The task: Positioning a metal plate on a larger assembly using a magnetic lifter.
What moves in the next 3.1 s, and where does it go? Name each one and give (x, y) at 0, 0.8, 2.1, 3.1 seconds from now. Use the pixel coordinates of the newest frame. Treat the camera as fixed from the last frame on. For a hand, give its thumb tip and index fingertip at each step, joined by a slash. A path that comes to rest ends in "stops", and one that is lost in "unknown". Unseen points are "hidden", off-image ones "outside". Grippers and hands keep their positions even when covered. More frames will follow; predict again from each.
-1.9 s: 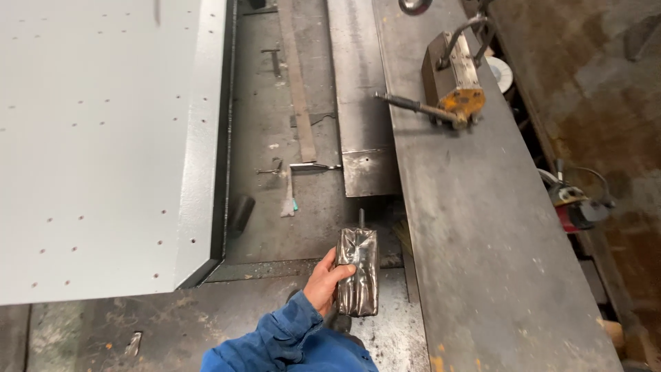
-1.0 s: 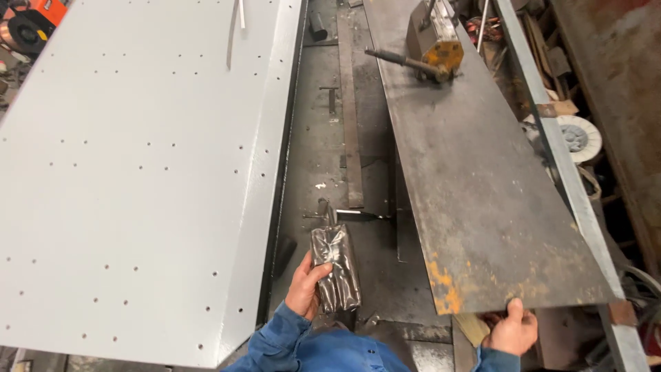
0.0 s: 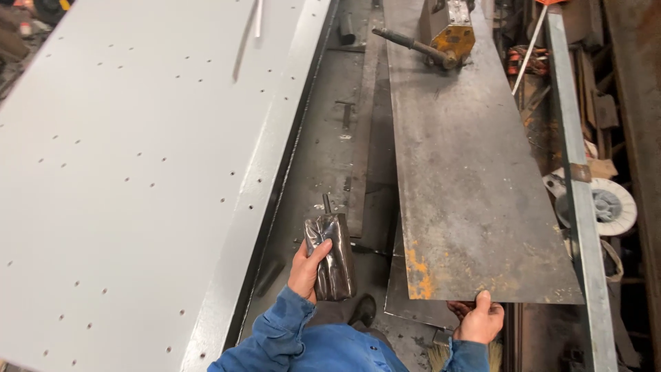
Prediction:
plastic-wrapped crane remote control: (330, 257) (286, 262) (293, 263) (293, 258)
long steel plate with orange marks: (454, 103) (454, 159) (466, 179) (409, 172)
yellow magnetic lifter with lever: (447, 29) (457, 82) (479, 121) (421, 112)
black hoist chain with hook: (472, 3) (499, 30) (536, 51) (449, 39)
left hand: (327, 243)/(329, 233) (286, 242)/(294, 236) (297, 243)/(303, 240) (298, 239)/(304, 236)
right hand: (487, 293)/(483, 298) outside outside (394, 345)/(388, 348)

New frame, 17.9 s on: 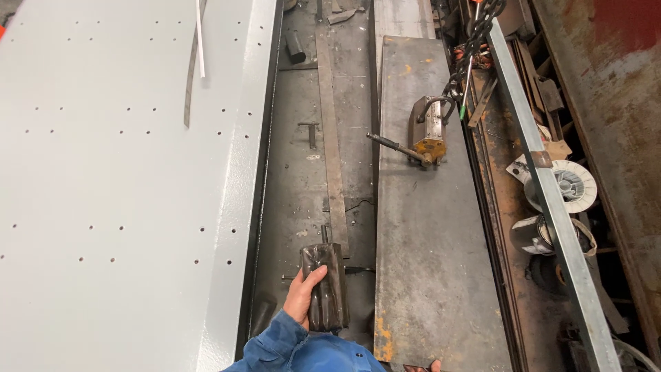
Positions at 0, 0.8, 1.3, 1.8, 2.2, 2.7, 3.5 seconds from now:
plastic-wrapped crane remote control: (324, 287) (328, 285) (332, 281) (332, 260) (333, 256) (334, 257) (334, 263)
black hoist chain with hook: hidden hidden hidden (440, 76) (431, 73) (432, 60) (446, 56)
left hand: (323, 269)/(326, 264) (327, 267)/(331, 261) (330, 263)/(334, 259) (330, 254)/(330, 240) (341, 262)/(328, 233) (340, 260)/(330, 231) (339, 265)/(331, 240)

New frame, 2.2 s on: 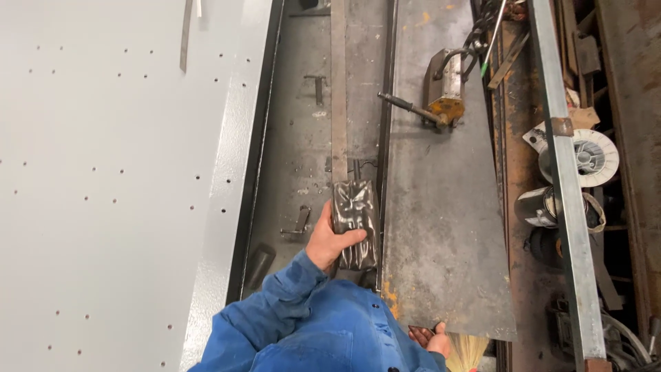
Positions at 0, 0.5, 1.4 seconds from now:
black hoist chain with hook: (485, 23) (491, 5) (508, 2)
right hand: (444, 323)/(425, 328) (444, 316)/(427, 322) (456, 320)/(442, 320)

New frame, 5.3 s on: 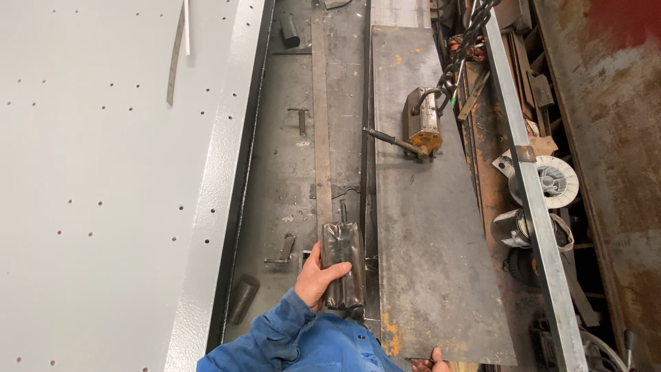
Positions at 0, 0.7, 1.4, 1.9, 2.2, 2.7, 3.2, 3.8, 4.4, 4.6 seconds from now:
plastic-wrapped crane remote control: (343, 266) (340, 265) (328, 248) (321, 242) (316, 237) (317, 247) (317, 239) (331, 209) (359, 163) (356, 160)
long steel plate with orange marks: (426, 174) (428, 168) (424, 156) (420, 149) (433, 142) (439, 102) stops
yellow magnetic lifter with lever: (421, 123) (424, 116) (418, 105) (410, 102) (422, 95) (437, 46) stops
black hoist chain with hook: (467, 39) (452, 49) (443, 71) (442, 81) (463, 82) (479, 61) (479, 61) (539, 141) (541, 146) (540, 149)
left hand: (347, 266)/(340, 240) (341, 258)/(336, 243) (326, 242)/(320, 230) (319, 236)/(313, 226) (312, 231)/(308, 224) (314, 239)/(309, 230) (311, 233)/(307, 226) (327, 200)/(320, 191) (357, 161)/(349, 142) (356, 159)/(349, 141)
right hand: (438, 347)/(434, 347) (443, 344)/(433, 355) (447, 335)/(440, 344) (464, 345)/(477, 352) (478, 349)/(496, 356) (497, 263)/(515, 262) (590, 121)/(638, 110) (561, 129)/(582, 123) (561, 141)/(581, 135) (562, 142)/(582, 139)

